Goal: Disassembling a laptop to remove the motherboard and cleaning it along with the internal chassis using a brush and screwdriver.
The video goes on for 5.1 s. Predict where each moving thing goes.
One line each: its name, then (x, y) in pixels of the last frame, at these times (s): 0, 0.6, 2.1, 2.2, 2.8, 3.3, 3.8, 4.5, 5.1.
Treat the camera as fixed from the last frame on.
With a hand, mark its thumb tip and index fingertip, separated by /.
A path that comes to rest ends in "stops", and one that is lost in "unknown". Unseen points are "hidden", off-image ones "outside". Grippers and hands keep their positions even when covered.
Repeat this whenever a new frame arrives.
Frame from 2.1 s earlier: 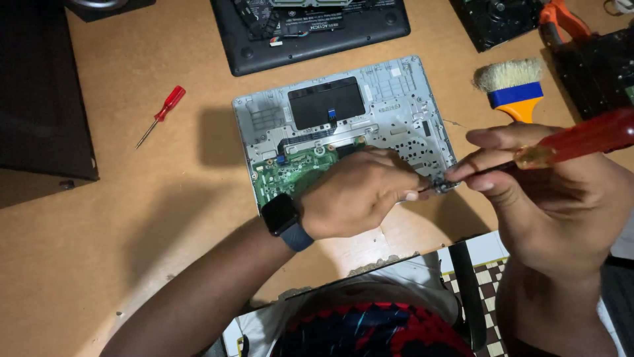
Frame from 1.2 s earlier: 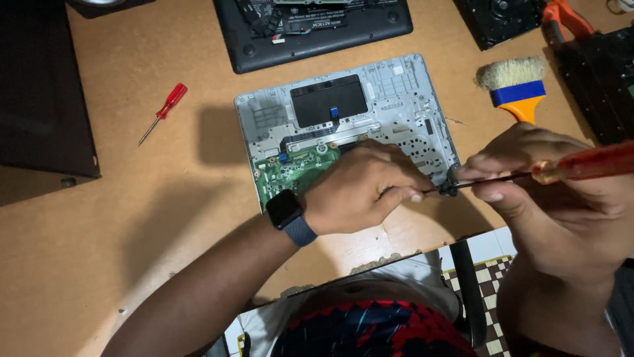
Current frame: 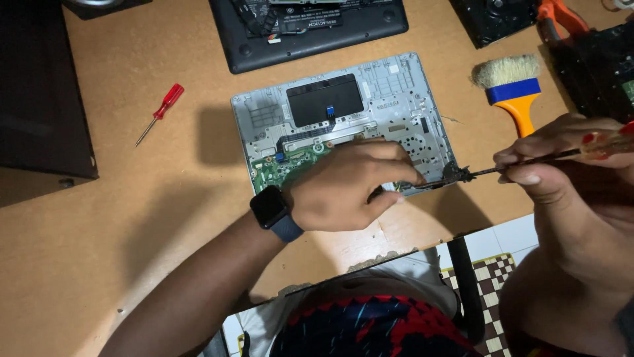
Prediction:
long red-handled screwdriver: (540, 160) (544, 142) (445, 186) (387, 196) (448, 83) (443, 71) (418, 65) stops
left hand: (399, 197)/(417, 180) (405, 153)/(420, 150) (314, 115)/(362, 119) (300, 107)/(330, 101) (196, 148)/(171, 94) (222, 147)/(226, 111) (261, 239)/(251, 143) (264, 233)/(243, 160) (261, 228)/(242, 159)
right hand: (514, 158)/(517, 152) (499, 153)/(517, 142) (514, 203)/(501, 168) (494, 234)/(454, 179) (493, 132)/(485, 107) (474, 133)/(475, 112) (467, 120)/(469, 112) (302, 193)/(280, 137) (286, 158)/(266, 151)

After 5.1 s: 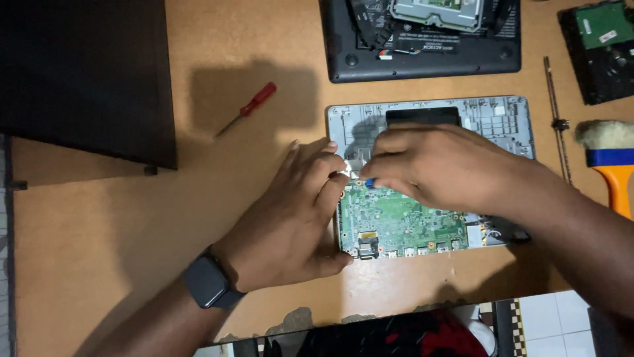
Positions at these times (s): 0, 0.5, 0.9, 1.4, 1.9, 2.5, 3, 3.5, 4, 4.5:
small white wireless card: (475, 234) (475, 234) (475, 234) (475, 234) (475, 234) (479, 232) (483, 222) (480, 223) (487, 220) (488, 220)
left hand: (353, 260)/(348, 186) (351, 267)/(347, 184) (352, 264)/(355, 183) (357, 256)/(357, 181) (359, 261)/(366, 179) (361, 258)/(363, 182) (358, 266)/(371, 180) (352, 265)/(367, 175) (362, 258)/(366, 178) (370, 259)/(368, 182)
right hand: (382, 188)/(361, 176) (458, 180)/(435, 145) (469, 190)/(452, 175) (464, 181)/(451, 180) (464, 187)/(453, 177) (478, 249)/(482, 216) (488, 243)/(487, 201) (476, 238)/(475, 192) (486, 232)/(483, 194) (489, 231)/(485, 203)

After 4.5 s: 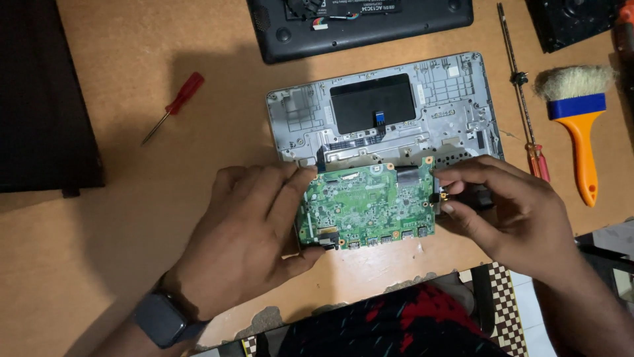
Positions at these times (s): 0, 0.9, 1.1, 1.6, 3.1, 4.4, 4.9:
green laptop motherboard: (368, 205) (352, 204) (351, 206) (346, 206) (344, 207) (358, 211) (358, 209)
small white wireless card: (443, 196) hidden hidden (420, 213) (420, 213) hidden hidden
left hand: (324, 254)/(310, 174) (308, 219)/(304, 173) (306, 218)/(304, 172) (304, 220)/(302, 175) (303, 223)/(300, 174) (299, 212)/(307, 181) (296, 204)/(300, 174)
right hand: (445, 208)/(438, 179) (423, 208)/(426, 187) (354, 248)/(351, 230) (319, 251)/(320, 234) (309, 248)/(313, 241) (434, 180)/(434, 165) (428, 170)/(426, 150)

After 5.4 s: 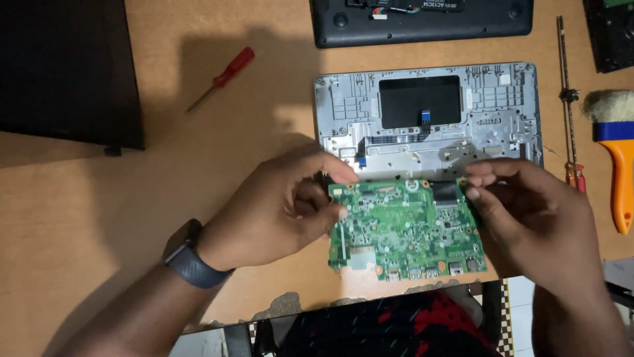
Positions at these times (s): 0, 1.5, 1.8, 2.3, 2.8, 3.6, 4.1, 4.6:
green laptop motherboard: (404, 228) (404, 229) (404, 229) (405, 231) (402, 231) (407, 219) (409, 184) (414, 200)
left hand: (342, 209)/(353, 183) (345, 210)/(360, 191) (343, 209)/(360, 190) (344, 208)/(361, 191) (344, 209)/(360, 194) (340, 197)/(359, 178) (328, 182)/(334, 155) (335, 191)/(343, 163)
right hand: (471, 193)/(471, 172) (467, 206)/(472, 186) (464, 206)/(464, 188) (471, 202)/(467, 190) (448, 203)/(441, 185) (506, 189)/(497, 168) (496, 182)/(504, 135) (488, 179)/(491, 173)

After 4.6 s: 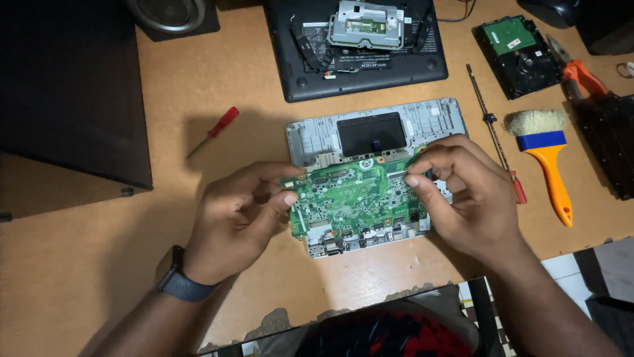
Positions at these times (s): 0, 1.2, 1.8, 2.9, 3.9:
green laptop motherboard: (357, 198) (361, 206) (359, 200) (321, 221) (314, 211)
left hand: (292, 193)/(300, 176) (295, 195)/(308, 177) (292, 193)/(302, 176) (333, 239)/(323, 222) (244, 218)/(253, 162)
right hand: (411, 178)/(413, 173) (402, 191)/(412, 171) (417, 185)/(422, 178) (363, 230)/(371, 220) (395, 212)/(400, 201)

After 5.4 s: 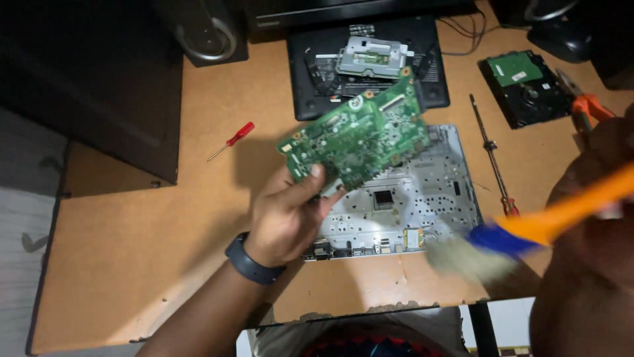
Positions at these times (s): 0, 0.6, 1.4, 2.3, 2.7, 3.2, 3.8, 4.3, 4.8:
green laptop motherboard: (357, 137) (358, 175) (357, 169) (351, 160) (349, 162) (347, 168) (341, 165) (346, 163) (324, 166)
orange and blue paintbrush: hidden (466, 153) (438, 193) (387, 219) (370, 282) (376, 292) (393, 232) (400, 248) (357, 277)
left hand: (320, 171)/(337, 143) (314, 188)/(321, 187) (302, 180)/(312, 184) (295, 180)/(315, 156) (293, 174)/(323, 151) (286, 175)/(314, 155) (271, 170)/(314, 142) (269, 174)/(308, 144) (253, 174)/(304, 135)

